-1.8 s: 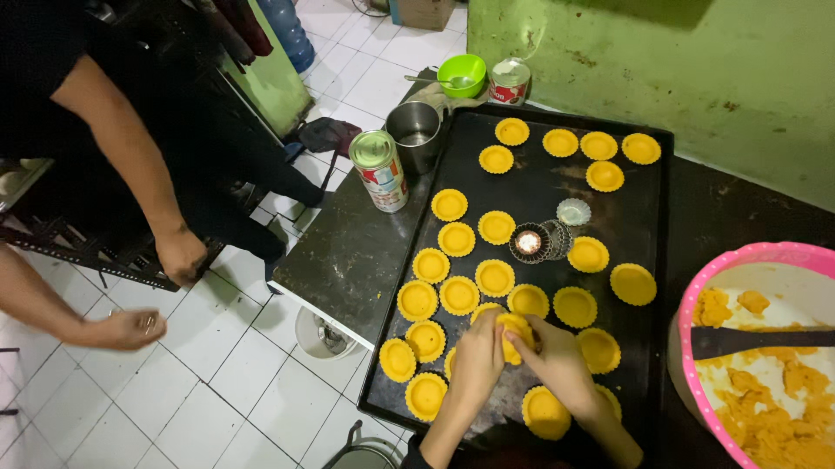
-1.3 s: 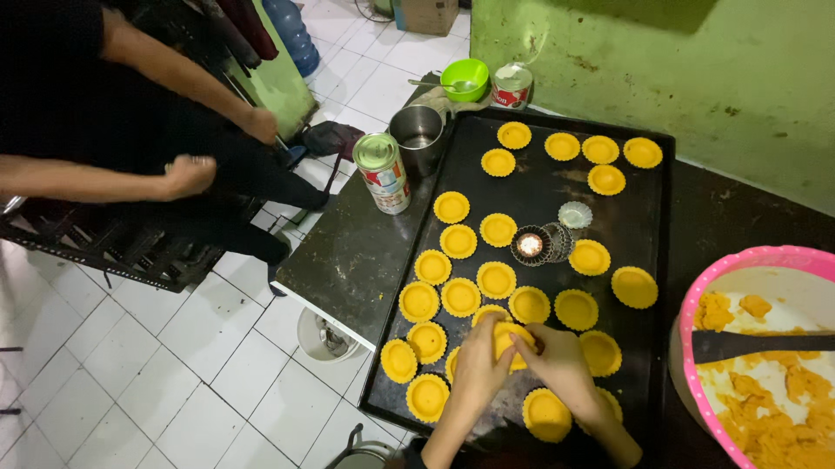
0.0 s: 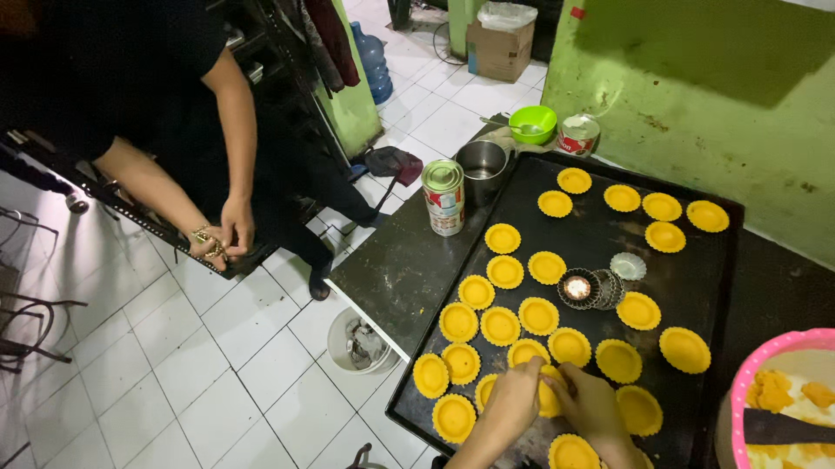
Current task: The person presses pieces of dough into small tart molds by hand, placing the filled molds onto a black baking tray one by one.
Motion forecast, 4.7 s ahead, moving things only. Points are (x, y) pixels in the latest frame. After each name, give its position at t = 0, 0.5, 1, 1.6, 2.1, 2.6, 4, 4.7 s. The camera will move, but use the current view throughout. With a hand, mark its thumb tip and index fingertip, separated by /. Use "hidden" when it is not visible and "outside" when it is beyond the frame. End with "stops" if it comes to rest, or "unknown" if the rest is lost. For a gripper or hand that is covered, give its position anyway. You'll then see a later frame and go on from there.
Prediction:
fluted tart mold lined with yellow dough: (549, 390) (557, 391) (561, 392) (563, 389) (558, 385) (568, 394) (568, 401) (553, 409)
left hand: (528, 384)/(541, 367) (533, 383)/(544, 381) (542, 373)/(556, 366) (539, 380)/(553, 360) (544, 372)/(548, 342) (556, 378)/(564, 354) (555, 392)/(547, 338) (558, 394)/(567, 394)
right hand: (546, 378)/(568, 394) (550, 376)/(561, 377) (557, 377)/(565, 382) (563, 376)/(571, 383) (554, 380)/(563, 359) (563, 377)/(572, 369) (558, 386)/(564, 367) (565, 403)/(567, 362)

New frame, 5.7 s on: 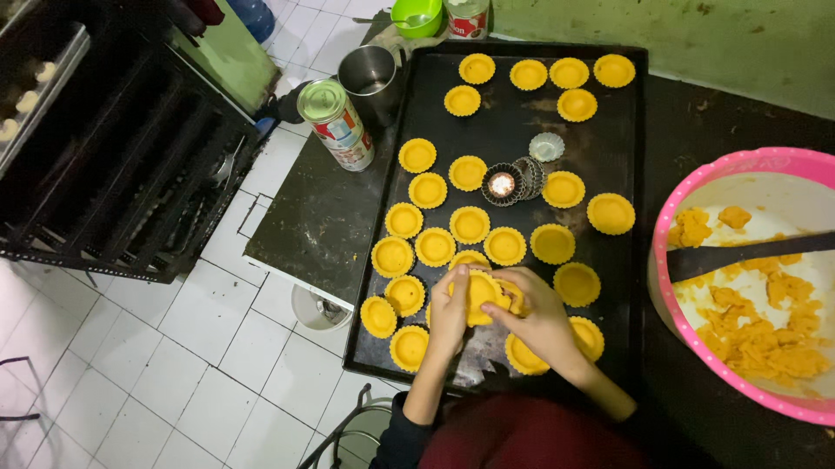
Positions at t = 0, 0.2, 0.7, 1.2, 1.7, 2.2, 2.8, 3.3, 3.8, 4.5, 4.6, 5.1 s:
fluted tart mold lined with yellow dough: (480, 297) (479, 301) (470, 294) (479, 296) (478, 292) (480, 296) (495, 292) (479, 286) (488, 294) (488, 315) (484, 318) (486, 336)
left hand: (462, 263)/(486, 265) (468, 264)/(491, 269) (439, 267)/(454, 273) (458, 265)/(482, 279) (458, 265)/(471, 270) (459, 264)/(480, 272) (502, 285)/(505, 270) (484, 280)/(490, 261) (453, 266)/(470, 275) (471, 264)/(492, 270) (459, 262)/(491, 273) (472, 265)/(507, 282)
right hand: (482, 306)/(492, 278) (496, 287)/(494, 280) (534, 260)/(509, 270) (495, 280)/(492, 275) (517, 266)/(510, 276) (496, 288)/(492, 280) (813, 262)/(787, 293) (658, 253)/(647, 243) (488, 276)/(501, 276) (479, 300)/(489, 291) (476, 301)/(488, 291) (467, 320)/(471, 311)

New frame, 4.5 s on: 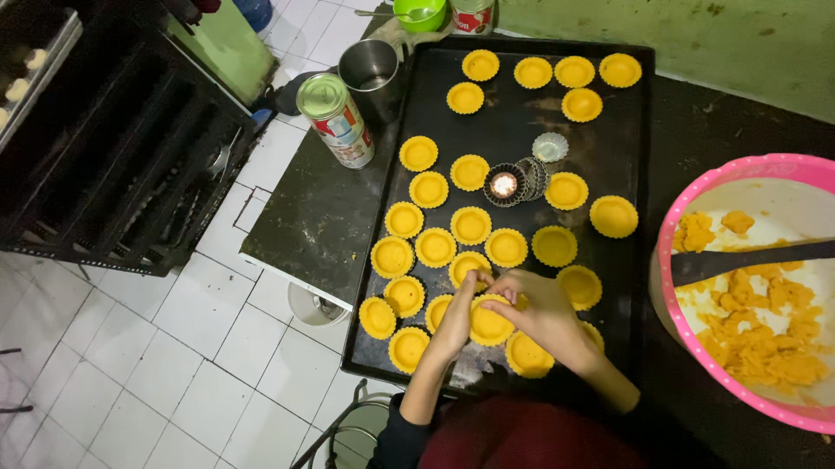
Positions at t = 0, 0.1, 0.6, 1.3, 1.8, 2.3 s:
fluted tart mold lined with yellow dough: (491, 319) (487, 322) (488, 341) (487, 331) stops
left hand: (474, 267)/(494, 273) (462, 265)/(494, 275) (475, 269)/(509, 284) (461, 256)/(499, 270) (467, 261)/(503, 265) (466, 256)/(510, 259)
right hand: (482, 304)/(492, 295) (479, 305)/(491, 295) (470, 325)/(474, 316) (478, 311)/(485, 307) (472, 306)/(482, 298) (477, 312)/(486, 304)

